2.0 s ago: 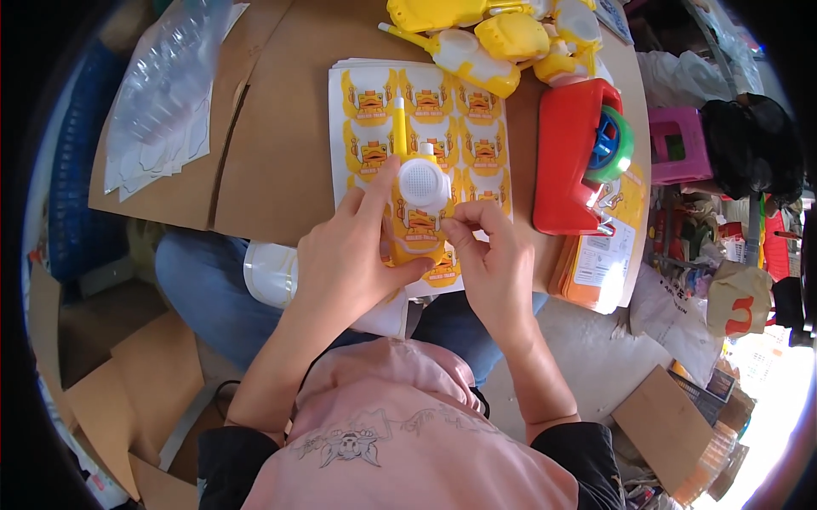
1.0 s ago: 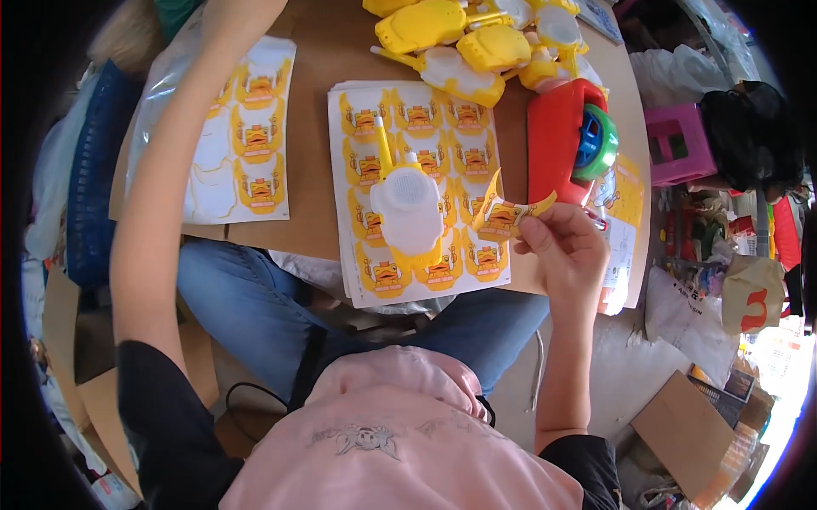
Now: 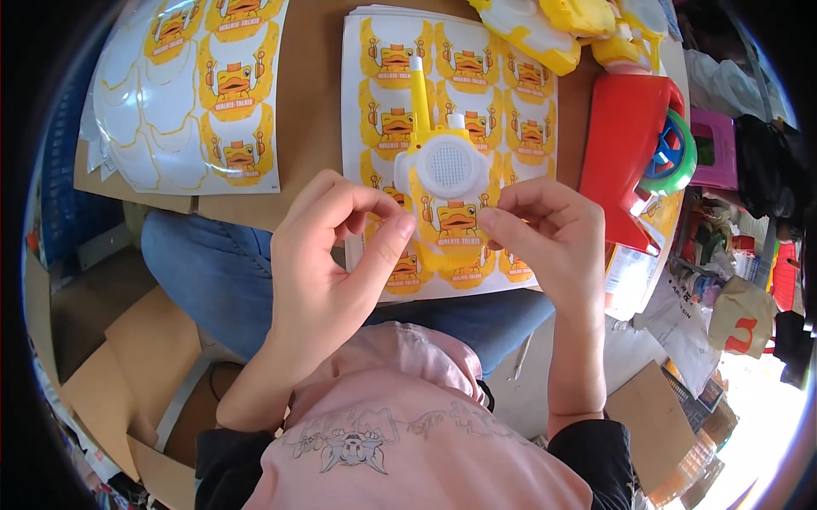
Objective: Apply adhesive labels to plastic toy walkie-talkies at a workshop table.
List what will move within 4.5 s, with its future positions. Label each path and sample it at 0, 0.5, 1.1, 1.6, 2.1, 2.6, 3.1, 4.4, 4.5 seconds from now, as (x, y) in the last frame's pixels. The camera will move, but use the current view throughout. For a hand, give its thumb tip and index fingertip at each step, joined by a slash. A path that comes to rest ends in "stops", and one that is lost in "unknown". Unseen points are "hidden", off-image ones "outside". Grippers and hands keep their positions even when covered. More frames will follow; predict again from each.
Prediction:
left hand: (397, 221)/(385, 222) (409, 220)/(399, 217) (416, 205)/(394, 199) (419, 203)/(401, 201) stops

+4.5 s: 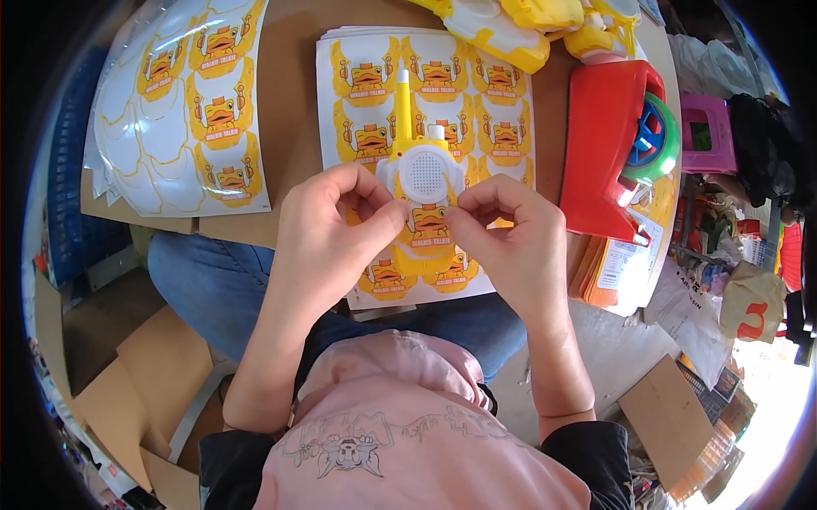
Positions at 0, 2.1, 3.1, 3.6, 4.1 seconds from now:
left hand: (399, 210)/(383, 214) (378, 235)/(370, 176) (418, 283)/(402, 149) (421, 283)/(399, 146) (434, 261)/(395, 148)
right hand: (456, 218)/(460, 210) (455, 216)/(463, 216) (453, 215)/(464, 206) (449, 225)/(468, 215) (456, 230)/(471, 227)

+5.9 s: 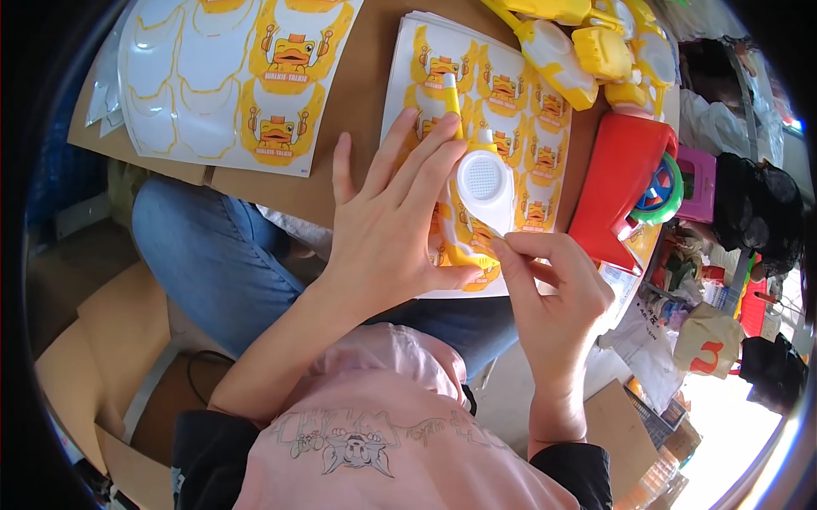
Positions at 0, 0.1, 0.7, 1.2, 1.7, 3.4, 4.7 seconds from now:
right hand: (506, 249)/(517, 247) (506, 248)/(517, 246) (507, 251)/(519, 249) (509, 249)/(523, 248) (532, 244)/(542, 241) (498, 229)/(513, 226) (494, 228)/(510, 229)

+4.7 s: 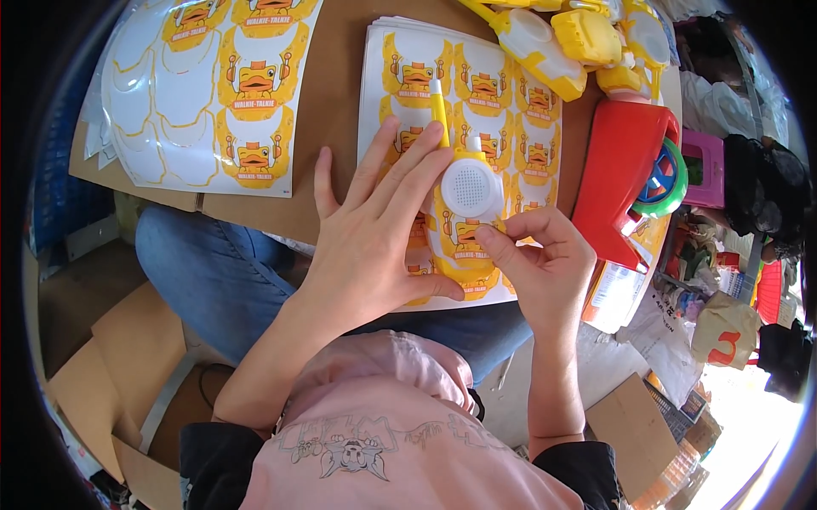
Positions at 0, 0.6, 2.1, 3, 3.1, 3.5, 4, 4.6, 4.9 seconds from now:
yellow duck sticker: (468, 236) (468, 237) (472, 238) (476, 241) (476, 239) (475, 238) (476, 238) (483, 241) (482, 245)
right hand: (484, 234)/(502, 233) (482, 235)/(499, 231) (499, 232)/(502, 227) (502, 238)/(507, 228) (507, 245)/(515, 228) (473, 249)/(522, 185) (472, 224)/(494, 186) (497, 185)/(492, 187) (481, 208)/(492, 178)

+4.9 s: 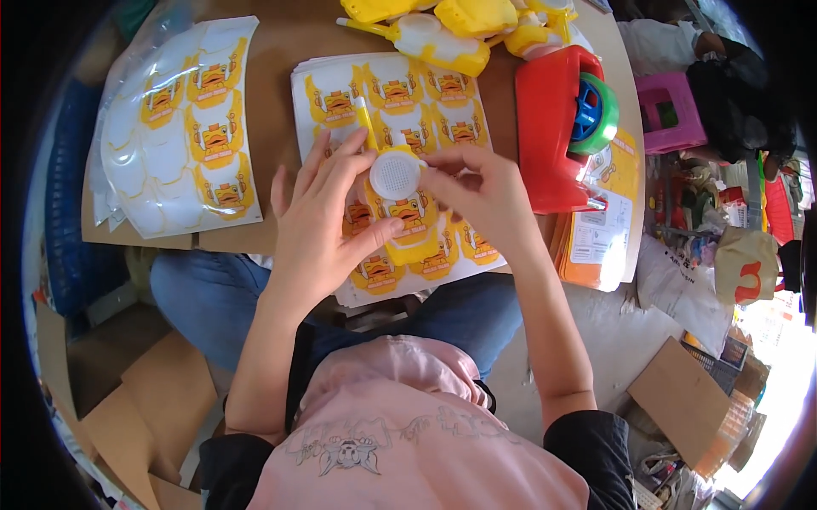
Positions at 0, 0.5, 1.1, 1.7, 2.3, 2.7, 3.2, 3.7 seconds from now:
yellow and white toy walkie-talkie: (402, 200) (404, 199) (251, 39) (222, 47) stops
yellow duck sticker: (406, 217) (405, 222) (249, 37) hidden hidden (207, 50) stops
partly used sticker sheet: (179, 131) (179, 131) (177, 134) (173, 135) (197, 147) (340, 295) (330, 297) (341, 317)
yellow and white toy walkie-talkie: hidden outside outside outside (370, 153) (375, 148) stops
left hand: (389, 223)/(369, 159) (356, 173)/(327, 127) (117, 124)/(111, 117) (108, 133)/(80, 125) (105, 185)/(75, 164) (275, 260)/(257, 182) (335, 248)/(358, 189) (346, 256)/(340, 229)
right hand: (421, 192)/(429, 165) (405, 226)/(424, 145) (251, 60)/(277, 21) (442, 5)/outside (411, 147)/(416, 76) (346, 275)/(352, 199) (379, 264)/(395, 243) (395, 274)/(390, 232)

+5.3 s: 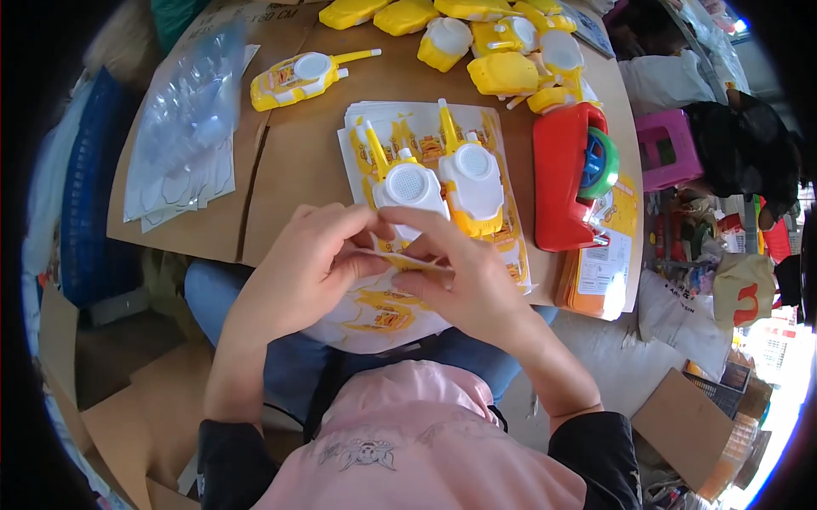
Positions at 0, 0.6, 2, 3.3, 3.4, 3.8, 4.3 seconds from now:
partly used sticker sheet: (380, 300) (374, 313) (384, 309) (385, 324) (391, 322) (386, 332) (374, 340)
yellow and white toy walkie-talkie: (412, 201) (412, 201) (412, 201) (414, 207) (414, 208) (399, 225) (402, 211)
yellow duck sticker: hidden hidden (353, 304) (522, 163) (508, 139) (503, 150) (425, 256)
left hand: (372, 263)/(372, 252) (361, 232)/(366, 230) (382, 244)/(374, 249) (406, 270)/(362, 190) (414, 277)/(359, 172) (382, 292)/(360, 182) (387, 295)/(379, 288)
right hand: (408, 269)/(404, 211) (422, 270)/(403, 250) (395, 346)/(378, 326) (518, 191)/(523, 183) (508, 176)/(517, 157) (490, 200)/(510, 178) (448, 253)/(447, 242)

